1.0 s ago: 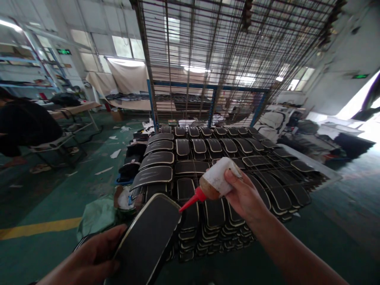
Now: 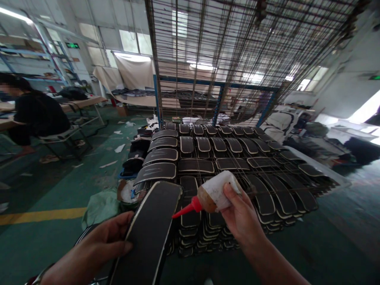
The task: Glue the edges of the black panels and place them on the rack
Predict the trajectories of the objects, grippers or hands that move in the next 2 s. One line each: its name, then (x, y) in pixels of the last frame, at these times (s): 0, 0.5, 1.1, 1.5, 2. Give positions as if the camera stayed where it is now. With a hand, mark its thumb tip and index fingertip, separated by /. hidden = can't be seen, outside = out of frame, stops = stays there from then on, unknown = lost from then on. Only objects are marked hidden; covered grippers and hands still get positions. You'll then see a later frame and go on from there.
glue bottle with red nozzle: (214, 195) (209, 214) (206, 243) (204, 244) (193, 189)
black panel with pale edging: (148, 234) (140, 245) (134, 244) (130, 237) (148, 242)
left hand: (137, 245)/(150, 223) (135, 238)/(146, 214) (131, 230)/(142, 206) (127, 224)/(132, 205) (144, 240)/(153, 215)
right hand: (226, 184)/(224, 179) (223, 204)/(219, 188) (222, 246)/(217, 205) (223, 248)/(217, 208) (204, 180)/(206, 174)

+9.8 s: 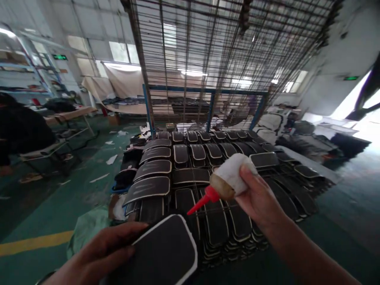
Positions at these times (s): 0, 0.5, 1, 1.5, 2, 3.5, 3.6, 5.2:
glue bottle with red nozzle: (229, 180) (235, 185) (235, 192) (242, 195) (235, 193) (224, 230) (226, 227) (235, 199)
black panel with pale edging: (156, 258) (157, 253) (159, 248) (161, 243) (164, 241) (144, 240) (144, 239) (121, 214)
right hand: (242, 167)/(234, 163) (247, 174)/(241, 166) (248, 181)/(240, 172) (255, 184)/(247, 178) (247, 183)/(242, 181) (239, 221)/(231, 201) (240, 219)/(232, 200) (241, 193)/(230, 188)

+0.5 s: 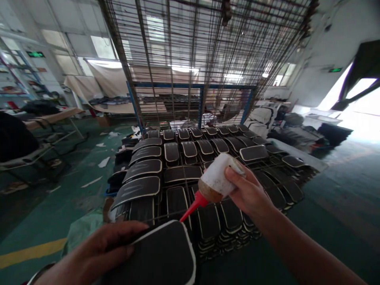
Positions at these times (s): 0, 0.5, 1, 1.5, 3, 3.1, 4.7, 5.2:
glue bottle with red nozzle: (216, 181) (217, 188) (225, 190) (219, 189) (205, 228) (207, 224) (221, 195) (177, 234)
black panel with pale edging: (142, 256) (144, 251) (145, 246) (147, 244) (126, 245) (126, 244) (100, 220) (137, 221)
right hand: (226, 169)/(223, 162) (228, 177)/(223, 168) (236, 179)/(230, 173) (230, 178)/(227, 177) (219, 217)/(214, 198) (220, 215)/(215, 196) (225, 188)/(217, 184) (193, 217)/(182, 210)

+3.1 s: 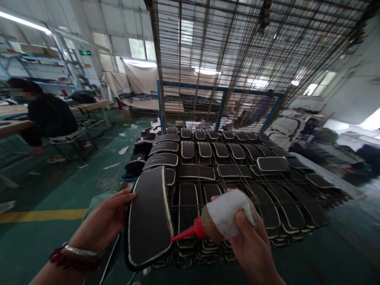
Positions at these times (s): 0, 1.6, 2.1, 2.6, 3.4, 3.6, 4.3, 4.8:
glue bottle with red nozzle: (224, 216) (237, 195) (194, 220) (215, 214) (239, 183) (237, 183) (237, 193) (231, 214)
black panel with pale edging: (150, 218) (131, 194) (158, 202) (181, 209) (170, 230) (170, 230) (169, 236) (162, 246)
left hand: (140, 199)/(138, 192) (129, 211)/(122, 206) unknown
right hand: (239, 210)/(234, 194) (243, 189)/(233, 185) (210, 208)/(199, 201) (223, 195)/(211, 195) (253, 173)/(247, 166) (249, 174)/(246, 165) (251, 184)/(247, 180) (245, 205)/(241, 193)

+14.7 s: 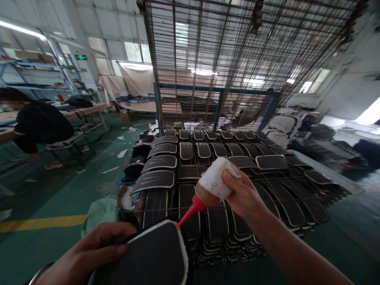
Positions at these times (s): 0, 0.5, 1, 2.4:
glue bottle with red nozzle: (213, 184) (218, 193) (222, 188) (199, 229)
black panel with pale edging: (145, 260) (142, 258) (145, 241) (133, 257)
left hand: (131, 245)/(136, 240) (129, 240)/(134, 238) (130, 239)/(130, 225) (133, 223)/(132, 221)
right hand: (224, 172)/(219, 167) (228, 179)/(221, 172) (234, 176)/(229, 173) (211, 219)/(208, 201)

